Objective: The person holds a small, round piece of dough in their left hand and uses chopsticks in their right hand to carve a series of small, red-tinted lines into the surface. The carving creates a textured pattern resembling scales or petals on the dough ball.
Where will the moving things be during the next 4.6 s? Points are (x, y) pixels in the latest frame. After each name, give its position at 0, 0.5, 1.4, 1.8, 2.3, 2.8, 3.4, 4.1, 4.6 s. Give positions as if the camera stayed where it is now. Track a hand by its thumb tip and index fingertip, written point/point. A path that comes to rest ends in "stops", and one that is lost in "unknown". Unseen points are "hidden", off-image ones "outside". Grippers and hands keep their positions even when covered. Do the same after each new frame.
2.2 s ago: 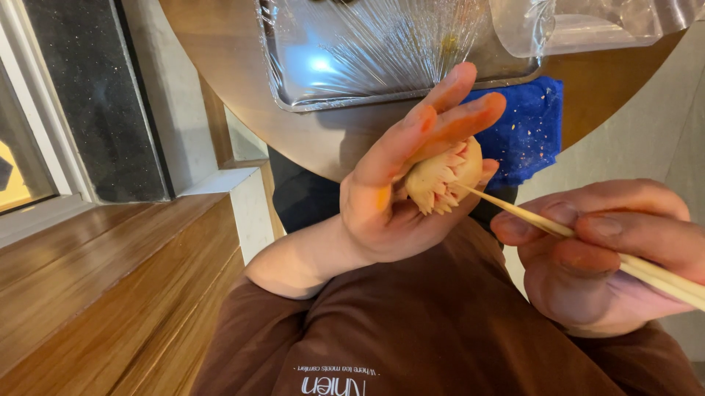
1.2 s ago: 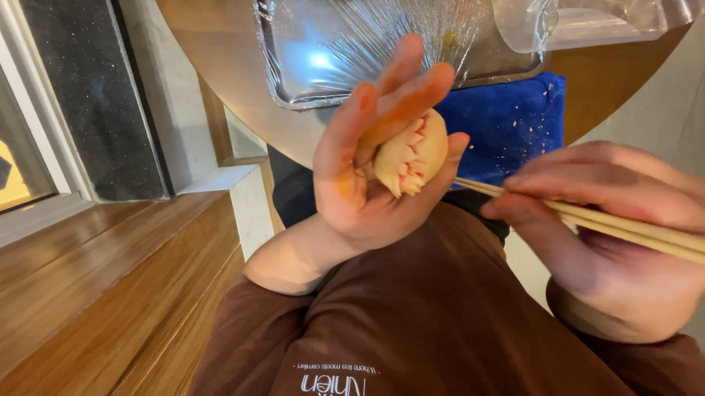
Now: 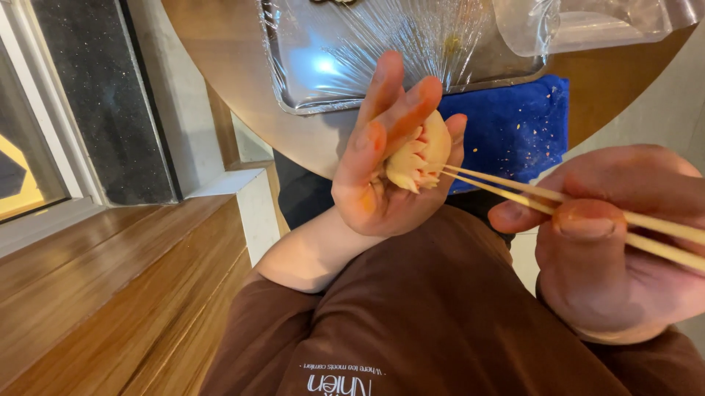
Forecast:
carved dough ball with red-tinted petals: (420, 154) (421, 157) (419, 162) (418, 165) (416, 165) (416, 172) (415, 177) (415, 174) (420, 167)
pair of pointed wooden chopsticks: (589, 213) (582, 225) (579, 227) (578, 228) (574, 231) (578, 237) (576, 236) (573, 240) (575, 228)
left hand: (413, 158)/(372, 137) (390, 146)/(385, 78) (445, 162)/(378, 160) (424, 166)/(376, 150) (450, 157)/(374, 160) (431, 175)/(374, 151) (376, 163)/(399, 101) (373, 153)/(385, 89) (459, 166)/(372, 146)
right hand: (591, 201)/(517, 208) (571, 207)/(571, 188) (568, 222)/(569, 203) (567, 215)/(569, 202) (553, 218)/(575, 203) (564, 209)/(541, 270) (562, 210)/(555, 214) (561, 210)/(546, 241) (570, 201)/(538, 256)

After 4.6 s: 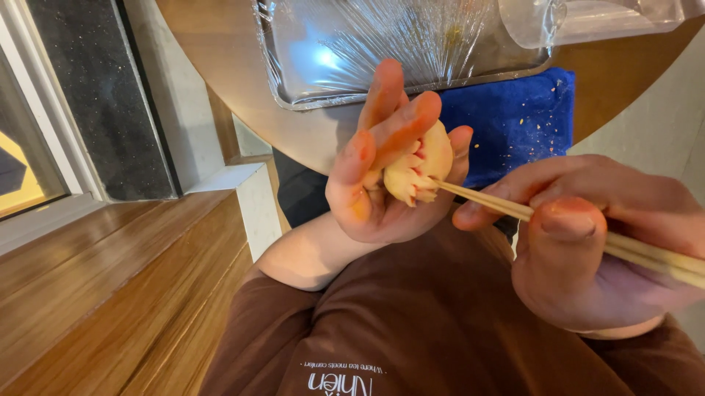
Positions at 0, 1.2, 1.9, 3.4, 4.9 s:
carved dough ball with red-tinted petals: (420, 165) (421, 152) (417, 151) (422, 153) (478, 179)
pair of pointed wooden chopsticks: (580, 232) (579, 235) (570, 245) (579, 229) (621, 182)
left hand: (460, 163)/(369, 144) (471, 152)/(371, 106) (466, 152)/(366, 100) (473, 153)/(375, 99) (511, 227)/(524, 94)
right hand: (576, 206)/(541, 258) (595, 236)/(552, 201) (544, 242)/(561, 195) (549, 216)/(586, 172) (687, 179)/(654, 148)

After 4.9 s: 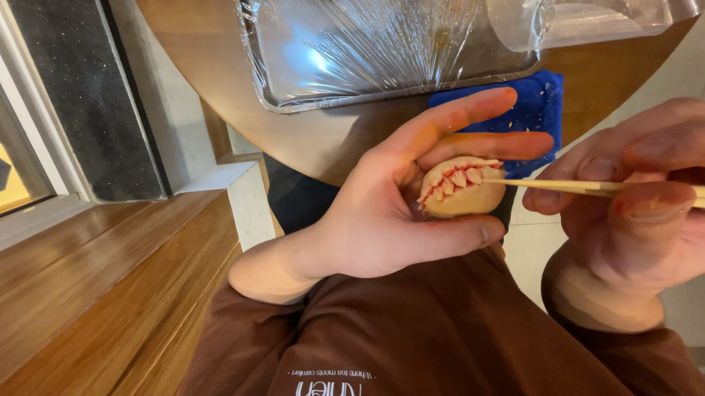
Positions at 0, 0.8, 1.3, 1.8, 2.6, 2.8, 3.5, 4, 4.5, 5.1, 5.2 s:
carved dough ball with red-tinted petals: (463, 187) (462, 189) (435, 139) (446, 152) (433, 134) (432, 131) (448, 148) (463, 154) (481, 182) (474, 217) (473, 218)
pair of pointed wooden chopsticks: (606, 190) (606, 190) (629, 169) (575, 183) (519, 237) (543, 256) (616, 217) (648, 209) (639, 231) (626, 296) (621, 295)
left hand: (495, 237)/(509, 101) (493, 238)/(507, 103) (421, 140)/(443, 70) (427, 167)/(454, 83) (422, 126)/(441, 78) (417, 120)/(439, 75) (450, 150)/(454, 95) (465, 164)/(455, 91) (511, 208)/(464, 114) (506, 229)/(459, 191) (504, 229)/(456, 191)
right hand: (671, 190)/(640, 157) (684, 193)/(640, 156) (633, 152)/(624, 155) (571, 159)/(551, 164) (489, 205)/(511, 195) (513, 216)/(520, 209) (600, 191)/(582, 189) (701, 225)/(669, 191) outside/(677, 227) outside/(658, 296) outside/(564, 291)

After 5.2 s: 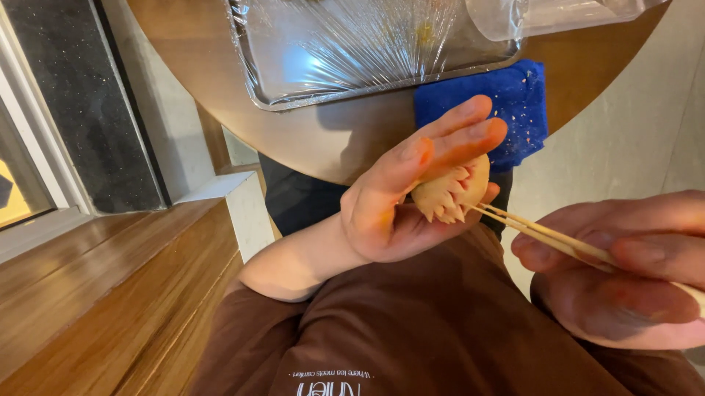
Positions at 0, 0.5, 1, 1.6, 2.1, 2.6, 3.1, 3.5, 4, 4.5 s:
carved dough ball with red-tinted petals: (452, 188) (444, 184) (441, 185) (442, 187) (440, 187) stops
pair of pointed wooden chopsticks: (600, 259) (591, 261) (585, 261) (585, 261) (582, 255) (578, 254) (577, 251) (584, 259) (576, 250) (592, 264)
left hand: (485, 203)/(428, 154) (478, 199)/(416, 149) (476, 203)/(400, 139) (476, 205)/(398, 142) (475, 207)/(394, 142) (473, 208)/(393, 142) (472, 209)/(391, 142) (473, 202)/(388, 140) (465, 208)/(391, 147) (466, 204)/(389, 144)
right hand: (682, 291)/(549, 263) (622, 215)/(546, 259) (605, 268)/(579, 240) (588, 223)/(583, 242) (629, 288)/(568, 247) (592, 235)/(537, 247) (629, 265)/(579, 238) (559, 225)/(555, 238) (590, 225)/(515, 249) (596, 268)/(559, 242)

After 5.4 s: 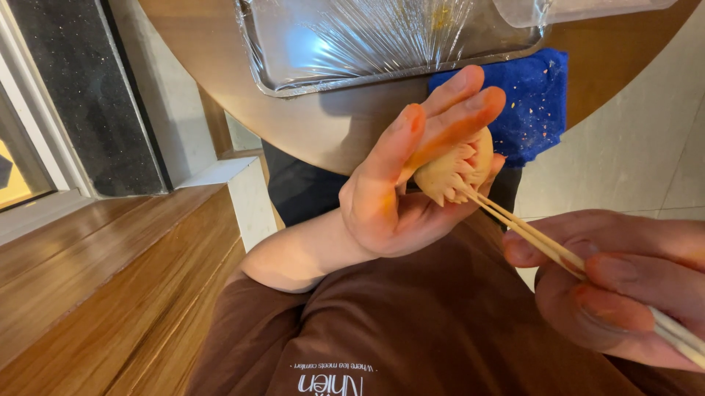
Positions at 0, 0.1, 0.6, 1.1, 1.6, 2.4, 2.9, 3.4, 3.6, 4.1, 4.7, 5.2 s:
carved dough ball with red-tinted petals: (455, 167) (454, 167) (454, 170) (425, 140) (453, 141) (435, 122) (449, 144) (445, 154) (446, 156) (446, 159) (443, 166) (441, 173)
pair of pointed wooden chopsticks: (589, 275) (588, 276) (590, 283) (622, 215) (640, 188) (651, 148) (621, 208) (612, 213) (609, 211) (605, 211) (606, 219) (605, 229)
left hand: (490, 183)/(415, 117) (489, 183)/(415, 118) (492, 183)/(412, 122) (465, 159)/(362, 71) (487, 160)/(403, 66) (471, 137)/(378, 56) (489, 154)/(386, 103) (485, 158)/(380, 131) (486, 161)/(382, 134) (483, 162)/(389, 144) (444, 167)/(423, 124) (468, 183)/(378, 168)
right hand: (594, 285)/(529, 249) (589, 276)/(531, 246) (589, 297)/(534, 251) (612, 257)/(607, 205) (609, 160)/(587, 169) (618, 110)/(601, 132) (666, 186)/(600, 229) (644, 195)/(574, 192) (641, 196)/(587, 181) (633, 194)/(588, 177) (635, 203)/(584, 211) (642, 206)/(579, 213)

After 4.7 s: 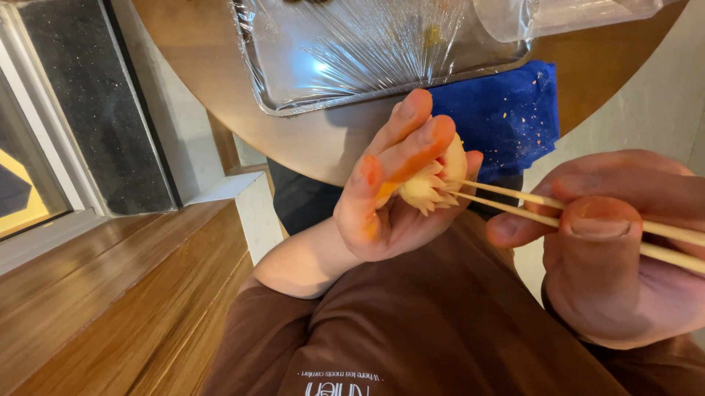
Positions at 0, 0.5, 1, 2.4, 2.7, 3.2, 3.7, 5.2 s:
carved dough ball with red-tinted petals: (434, 175) (432, 182) (428, 171) (427, 164) (427, 166) (429, 167) (423, 164) (457, 186)
pair of pointed wooden chopsticks: (589, 221) (587, 231) (587, 222) (579, 230) (576, 232) (577, 242) (571, 251) (623, 219)
left hand: (436, 177)/(412, 137) (460, 191)/(370, 180) (473, 173)/(353, 168) (445, 179)/(364, 139) (390, 160)/(425, 129) (456, 181)/(366, 134) (472, 176)/(348, 143) (484, 226)/(475, 85)
right hand: (613, 205)/(569, 215) (618, 208)/(565, 216) (599, 193)/(567, 212) (581, 207)/(536, 204) (582, 210)/(546, 213) (577, 227)/(582, 202) (545, 223)/(543, 206) (686, 229)/(667, 211)

